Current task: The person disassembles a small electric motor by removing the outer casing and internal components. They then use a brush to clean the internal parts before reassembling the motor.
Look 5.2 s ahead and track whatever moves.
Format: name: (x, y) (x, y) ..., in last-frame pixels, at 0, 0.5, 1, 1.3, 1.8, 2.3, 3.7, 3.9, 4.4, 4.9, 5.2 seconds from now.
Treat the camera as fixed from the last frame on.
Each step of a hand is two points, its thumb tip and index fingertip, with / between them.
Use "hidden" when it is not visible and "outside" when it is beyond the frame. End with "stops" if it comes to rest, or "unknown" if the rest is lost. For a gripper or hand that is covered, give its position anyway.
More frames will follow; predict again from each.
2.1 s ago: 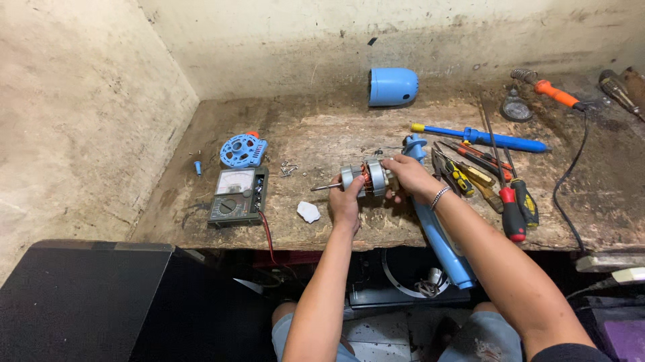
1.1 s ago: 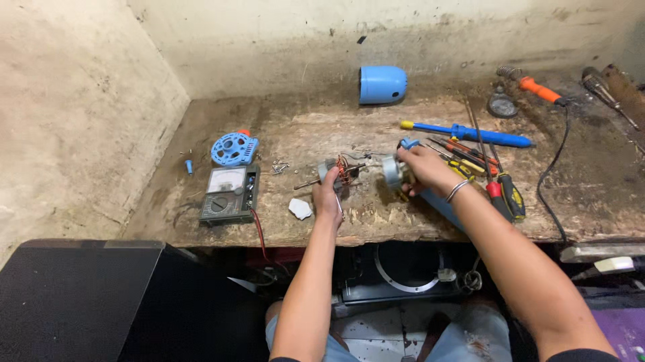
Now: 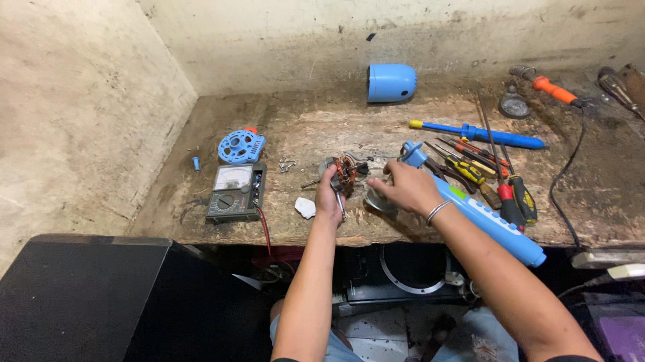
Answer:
metal motor housing with rotor shaft: (328, 171) (328, 173) (329, 174) (329, 177) (329, 176) (333, 177) (329, 175) (329, 171) (330, 167) (338, 170) (342, 169)
stator with copper windings: (345, 172) (346, 172) (345, 174) (343, 175) (345, 173) (347, 175) (373, 143) (360, 140) stops
left hand: (335, 166)/(341, 165) (340, 168)/(344, 166) (335, 168)/(345, 165) (318, 166)/(345, 161) (324, 164)/(346, 164) (335, 165)/(347, 169) (312, 161)/(327, 164) (312, 158)/(333, 160) (319, 151)/(337, 150) (334, 155)/(346, 167) (340, 155)/(352, 169)
right hand: (372, 181)/(387, 176) (358, 172)/(362, 172) (353, 174)/(357, 173) (351, 171)/(361, 177) (337, 177)/(353, 171) (343, 180)/(353, 173) (369, 131)/(377, 132) (350, 138)/(371, 136) (329, 161)/(342, 164) (340, 181)/(343, 159) (342, 175)/(349, 167)

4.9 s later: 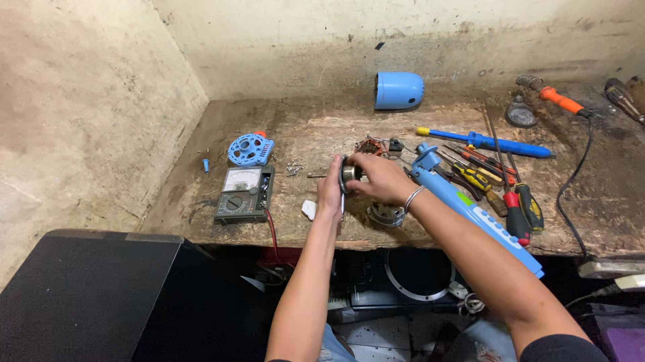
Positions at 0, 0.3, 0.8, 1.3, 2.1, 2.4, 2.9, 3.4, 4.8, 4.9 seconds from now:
metal motor end cover with white gearbox: (386, 213) (386, 213) (386, 213) (386, 213) (386, 205) (389, 175) (372, 180) (373, 192) (366, 188) (367, 187)
wooden brush with red tip: (495, 202) (495, 202) (495, 202) (495, 202) (495, 202) (495, 202) (495, 202) hidden (395, 189) (390, 190)
left hand: (342, 160)/(353, 172) (349, 159)/(360, 174) (344, 162)/(354, 176) (346, 160)/(352, 179) (363, 166)/(345, 173) (345, 161)/(305, 161) (364, 176)/(351, 163) (364, 187)/(362, 174) (356, 172)/(354, 164) (357, 171)/(354, 163)
right hand: (348, 186)/(350, 164) (350, 179)/(357, 173) (348, 173)/(355, 180) (344, 187)/(352, 173) (375, 206)/(386, 184) (404, 159)/(396, 158) (385, 174)/(376, 160) (495, 194)/(495, 189) (374, 185)/(377, 187) (370, 190)/(375, 192)

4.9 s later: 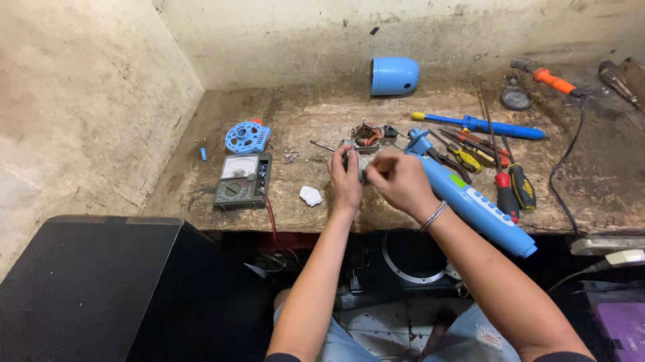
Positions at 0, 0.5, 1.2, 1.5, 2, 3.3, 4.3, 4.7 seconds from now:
wooden brush with red tip: (385, 167) (381, 181) (387, 158) (386, 164) (390, 148) (372, 181) (391, 158) (398, 151)
left hand: (353, 152)/(351, 145) (345, 152)/(347, 150) (346, 147)/(339, 143) (342, 146)/(337, 141) (350, 150)/(345, 143) (349, 142)/(347, 143) (361, 150)/(344, 137) (358, 144)/(342, 136)
right hand: (365, 169)/(371, 172) (362, 176)/(364, 175) (365, 163)/(367, 166) (375, 178)/(382, 181) (366, 149)/(366, 143) (359, 187)/(375, 196) (383, 150)/(382, 157) (378, 148)/(380, 146)

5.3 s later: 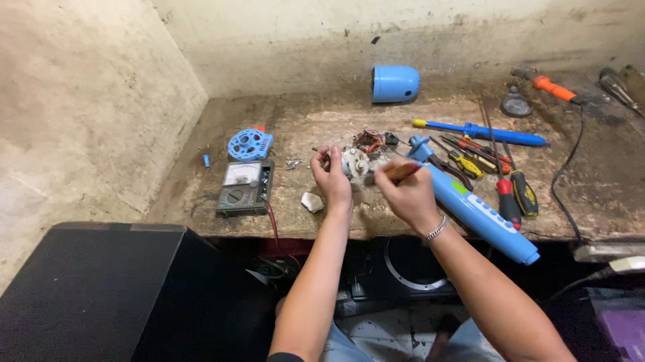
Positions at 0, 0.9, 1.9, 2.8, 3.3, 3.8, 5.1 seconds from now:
metal motor end cover with white gearbox: (355, 164) (354, 167) (362, 170) (367, 169) (368, 171) (364, 176) (364, 173)
wooden brush with red tip: (399, 172) (599, 328) (400, 186) (405, 162) (402, 159) (411, 151) (391, 177)
left hand: (340, 148)/(330, 149) (335, 150)/(331, 149) (360, 150)/(341, 150) (370, 155)/(350, 148) (375, 157)/(355, 146) (342, 158)/(356, 144) (349, 154)/(353, 152)
right hand: (377, 171)/(379, 180) (584, 304)/(552, 319) (376, 176)/(382, 181) (382, 158)/(387, 159) (379, 162)/(382, 164) (389, 150)/(391, 145) (371, 175)/(373, 174)

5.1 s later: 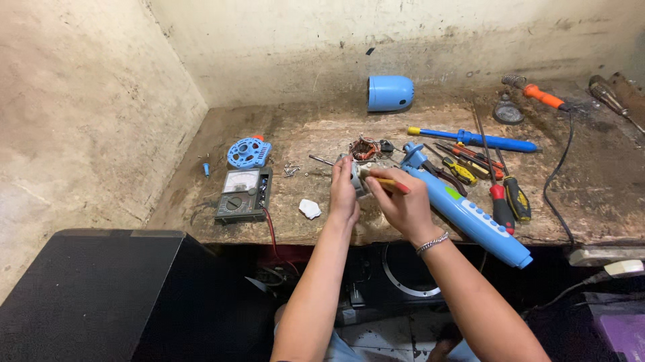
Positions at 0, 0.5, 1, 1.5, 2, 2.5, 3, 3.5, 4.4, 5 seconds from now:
metal motor end cover with white gearbox: (361, 179) (366, 179) (365, 183) (376, 194) (370, 192) stops
wooden brush with red tip: (386, 182) (387, 191) (394, 189) (398, 177) (376, 178) stops
left hand: (346, 160)/(350, 159) (348, 160)/(353, 163) (342, 165)/(355, 168) (381, 184)/(372, 174) (367, 182)/(362, 176) (350, 187)/(356, 183) (374, 207)/(367, 177) (378, 207)/(361, 179) stops
right hand: (367, 180)/(368, 179) (370, 189)/(367, 187) (374, 193)/(375, 193) (388, 184)/(399, 183) (384, 207)/(378, 185) (377, 200)/(371, 178) (372, 202)/(376, 182) (365, 203)/(373, 179) stops

